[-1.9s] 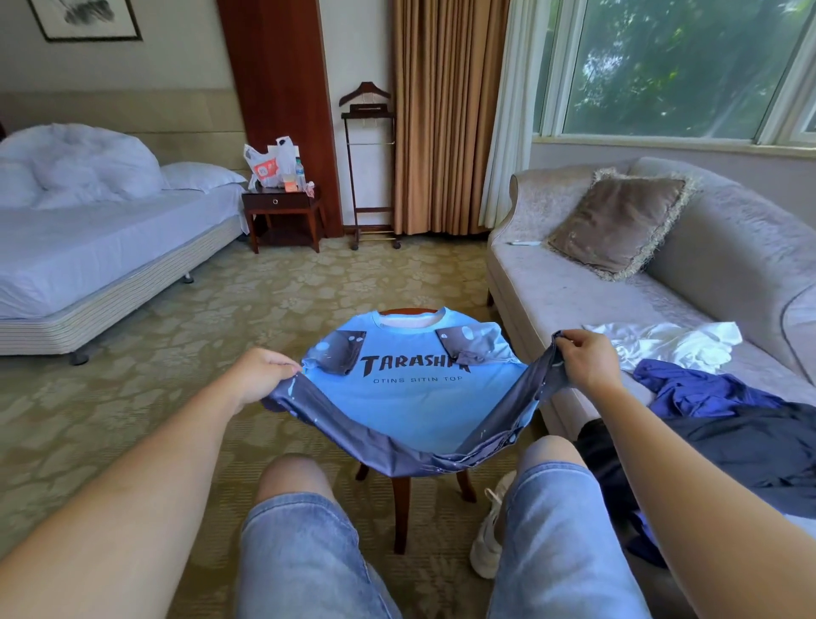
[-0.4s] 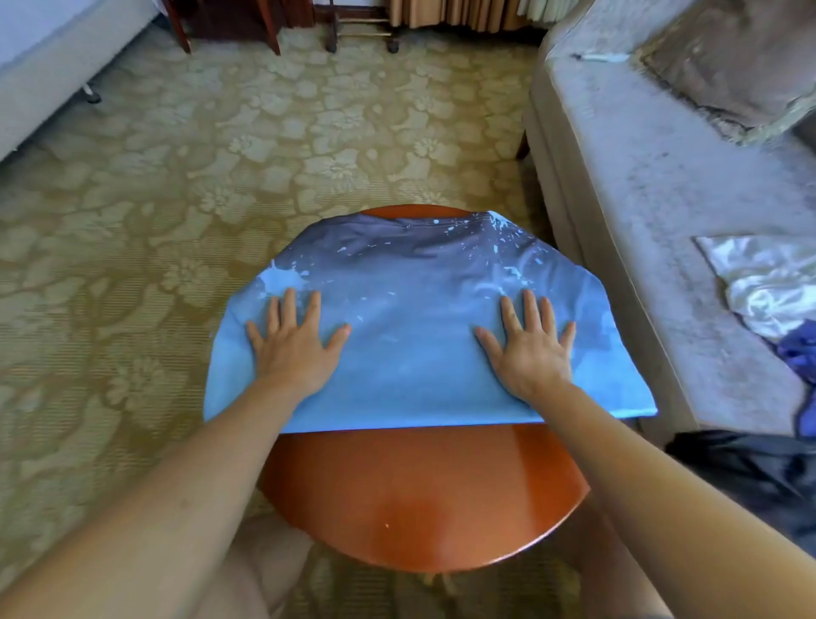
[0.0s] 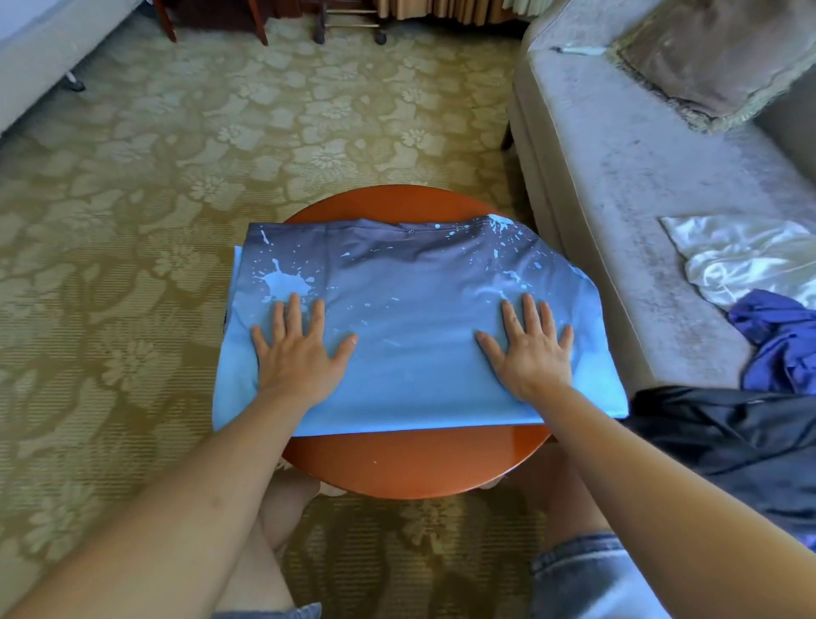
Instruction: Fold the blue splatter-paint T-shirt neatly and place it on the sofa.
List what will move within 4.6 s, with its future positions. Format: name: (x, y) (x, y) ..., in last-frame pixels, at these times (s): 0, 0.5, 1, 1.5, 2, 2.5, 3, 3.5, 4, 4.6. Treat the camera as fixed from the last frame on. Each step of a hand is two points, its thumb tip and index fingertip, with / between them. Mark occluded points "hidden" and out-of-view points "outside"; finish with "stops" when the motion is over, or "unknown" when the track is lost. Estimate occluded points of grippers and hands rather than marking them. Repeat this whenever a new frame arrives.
blue splatter-paint T-shirt: (414, 325) (406, 326) (413, 317) (419, 323) (413, 320) (375, 313) (396, 321) (446, 317) (429, 314) (433, 314)
left hand: (350, 333)/(316, 296) (357, 329)/(320, 294) (307, 316)/(274, 282) (287, 325)/(226, 295) (286, 314)/(268, 259) (210, 296)/(212, 267) (342, 250)/(341, 228) (515, 292)/(515, 248) (420, 345)/(386, 303) (424, 346)/(391, 309)
right hand: (481, 330)/(506, 299) (446, 329)/(476, 297) (451, 320)/(482, 290) (464, 325)/(494, 295) (462, 327)/(494, 295) (386, 326)/(423, 289) (508, 326)/(515, 321) (534, 319)/(518, 329) (518, 356)/(509, 327) (470, 338)/(460, 328)

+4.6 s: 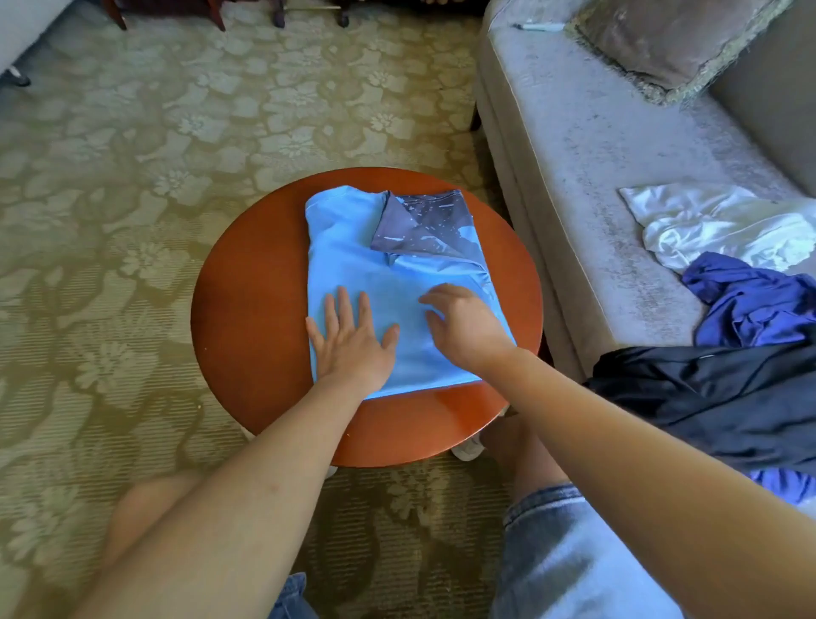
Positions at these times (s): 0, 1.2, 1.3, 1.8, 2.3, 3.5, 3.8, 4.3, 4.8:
blue splatter-paint T-shirt: (398, 291) (388, 325) (387, 326) (386, 312) (383, 305) (370, 313) (371, 313) (371, 314) (380, 361)
left hand: (391, 323)/(358, 289) (344, 324)/(295, 299) (344, 331)/(297, 305) (333, 311)/(292, 284) (329, 303)/(292, 275) (284, 309)/(229, 288) (276, 315)/(234, 277) (285, 315)/(262, 268) (284, 358)/(278, 312)
right hand: (434, 312)/(425, 304) (427, 344)/(442, 310) (442, 334)/(459, 307) (463, 289)/(496, 242) (455, 292)/(455, 262) (461, 307)/(461, 278) (461, 306)/(460, 278) (458, 301)/(458, 278) (479, 346)/(479, 326)

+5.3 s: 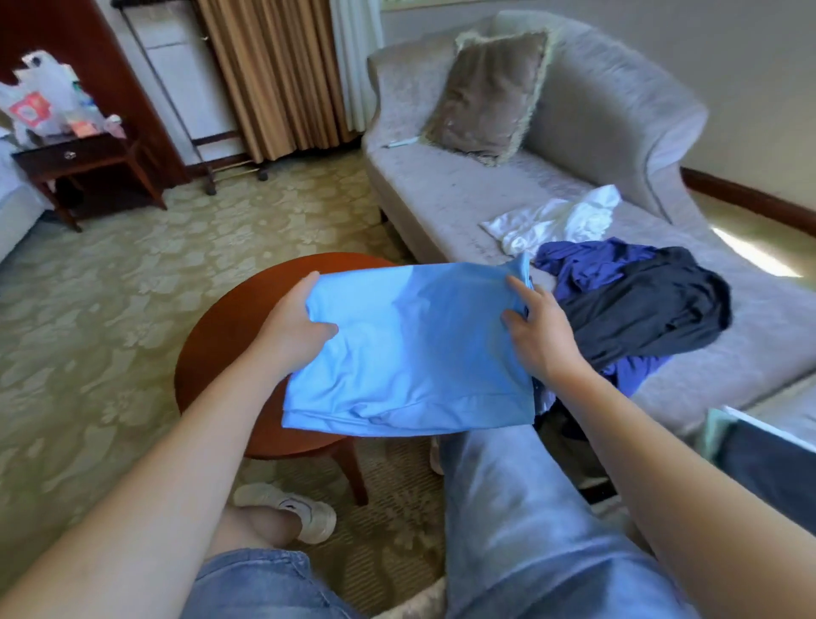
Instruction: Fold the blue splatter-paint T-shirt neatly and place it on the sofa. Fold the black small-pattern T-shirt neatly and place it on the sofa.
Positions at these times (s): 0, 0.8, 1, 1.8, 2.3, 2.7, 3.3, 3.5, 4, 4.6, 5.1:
blue splatter-paint T-shirt: (414, 348) outside outside (784, 503) (784, 503) (784, 503) (784, 503) (784, 503) hidden hidden hidden
black small-pattern T-shirt: (644, 306) (644, 306) (644, 306) (644, 306) (614, 310) (619, 303) (613, 277) (546, 258) (272, 232) (258, 277) (266, 234)
left hand: (331, 321)/(314, 267) (754, 474)/(770, 415) (746, 469)/(727, 399) (539, 347)/(524, 324) (556, 368)/(543, 333) (595, 358)/(588, 328) (567, 186)/(575, 183) (450, 113)/(460, 101) (104, 135)/(111, 108) (188, 205)/(197, 168) (111, 114)/(130, 137)
right hand: (511, 311)/(508, 275) outside outside (600, 356)/(601, 351) (583, 349)/(571, 338) (632, 309)/(617, 307) (686, 83)/(654, 89) outside (202, 86)/(218, 67) (273, 259)/(285, 275) (263, 53)/(257, 73)

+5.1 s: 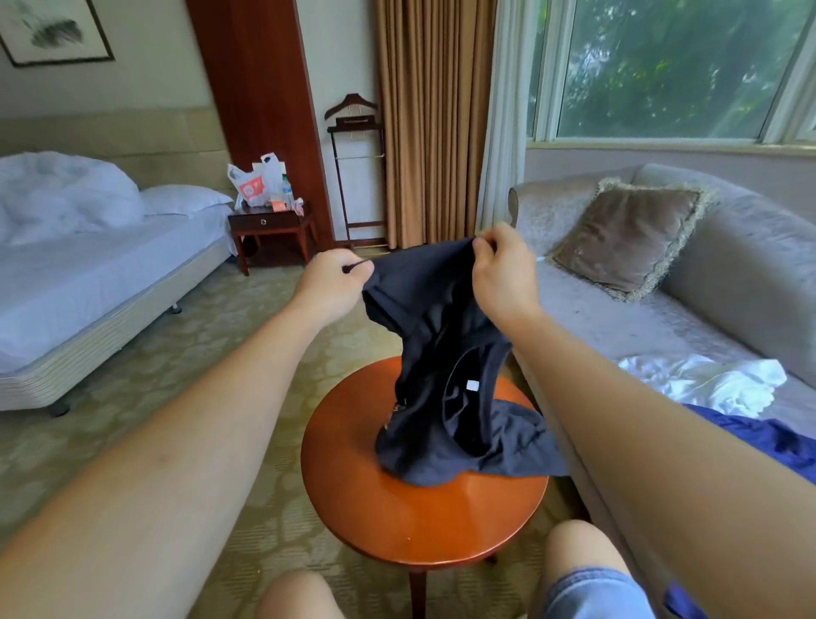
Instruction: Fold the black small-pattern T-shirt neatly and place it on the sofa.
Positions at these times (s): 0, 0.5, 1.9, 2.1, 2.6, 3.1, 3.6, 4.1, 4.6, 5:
black small-pattern T-shirt: (449, 370) (520, 351) (433, 436) (442, 433) (456, 436) (449, 431) (445, 437) (434, 433) (427, 431) (437, 435)
left hand: (366, 260)/(369, 274) (374, 77)/(378, 125) (469, 515)/(466, 513) (460, 487)/(448, 501) (404, 385)/(408, 390) (388, 408)/(394, 393) (452, 437)/(463, 434) (431, 415)/(437, 398) (469, 447)/(493, 429) (459, 424)/(462, 414)
right hand: (483, 238)/(475, 250) (566, 34)/(552, 55) (513, 490)/(512, 479) (513, 507)/(519, 483) (508, 485)/(504, 492) (493, 462)/(492, 465) (467, 430)/(468, 439) (497, 464)/(498, 464) (503, 434)/(501, 441) (506, 481)/(519, 486)

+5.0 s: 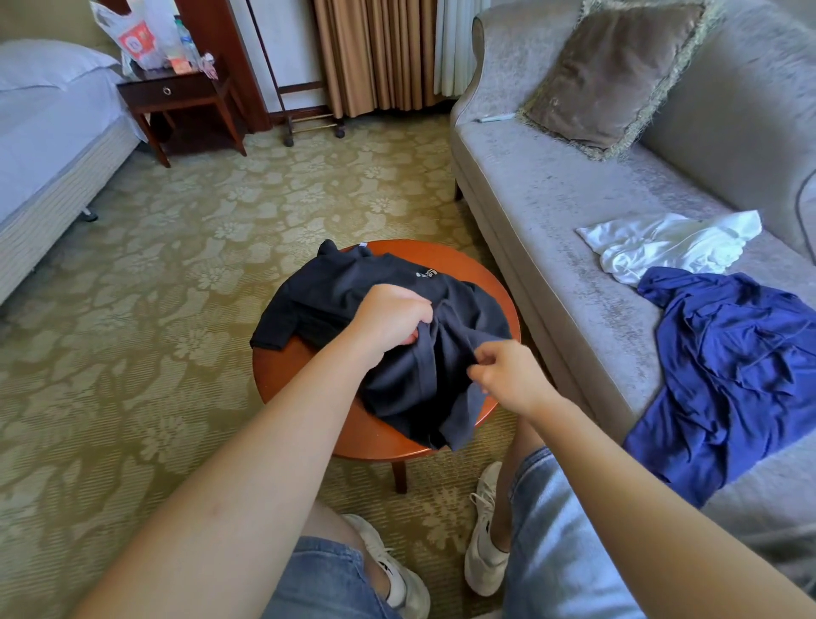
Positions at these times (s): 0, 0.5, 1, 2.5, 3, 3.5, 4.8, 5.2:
black small-pattern T-shirt: (395, 338) (397, 329) (397, 321) (362, 256) (328, 151) (319, 150) (387, 357) (389, 356)
left hand: (421, 323)/(423, 311) (385, 301)/(384, 295) (336, 310)/(342, 301) outside unknown
right hand: (477, 374)/(491, 380) (492, 361)/(491, 359) (567, 325)/(549, 321) outside outside outside (380, 330)/(393, 301) (384, 334)/(397, 306)

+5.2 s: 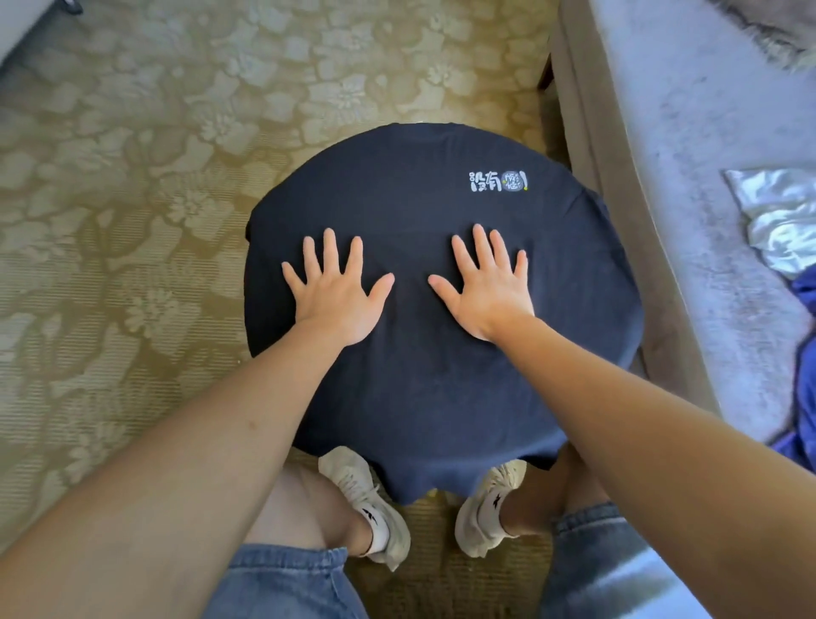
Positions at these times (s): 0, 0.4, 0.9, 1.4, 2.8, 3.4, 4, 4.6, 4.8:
black small-pattern T-shirt: (433, 306) (446, 312) (463, 346) (450, 320) (453, 310) (424, 309) (432, 314) (425, 315) (425, 317)
left hand: (386, 272)/(352, 234) (408, 343)/(372, 297) (422, 388)/(384, 341) (338, 299)/(296, 266) (280, 249)/(251, 214) (225, 236)/(201, 165) (361, 270)/(320, 236) (343, 271)/(303, 236) (423, 260)/(385, 213)
right hand: (435, 275)/(459, 235) (462, 346)/(486, 297) (480, 408)/(509, 350) (385, 287)/(405, 244) (436, 279)/(460, 242) (349, 268)/(377, 230) (433, 284)/(457, 246) (442, 280)/(468, 245) (526, 275)/(555, 244)

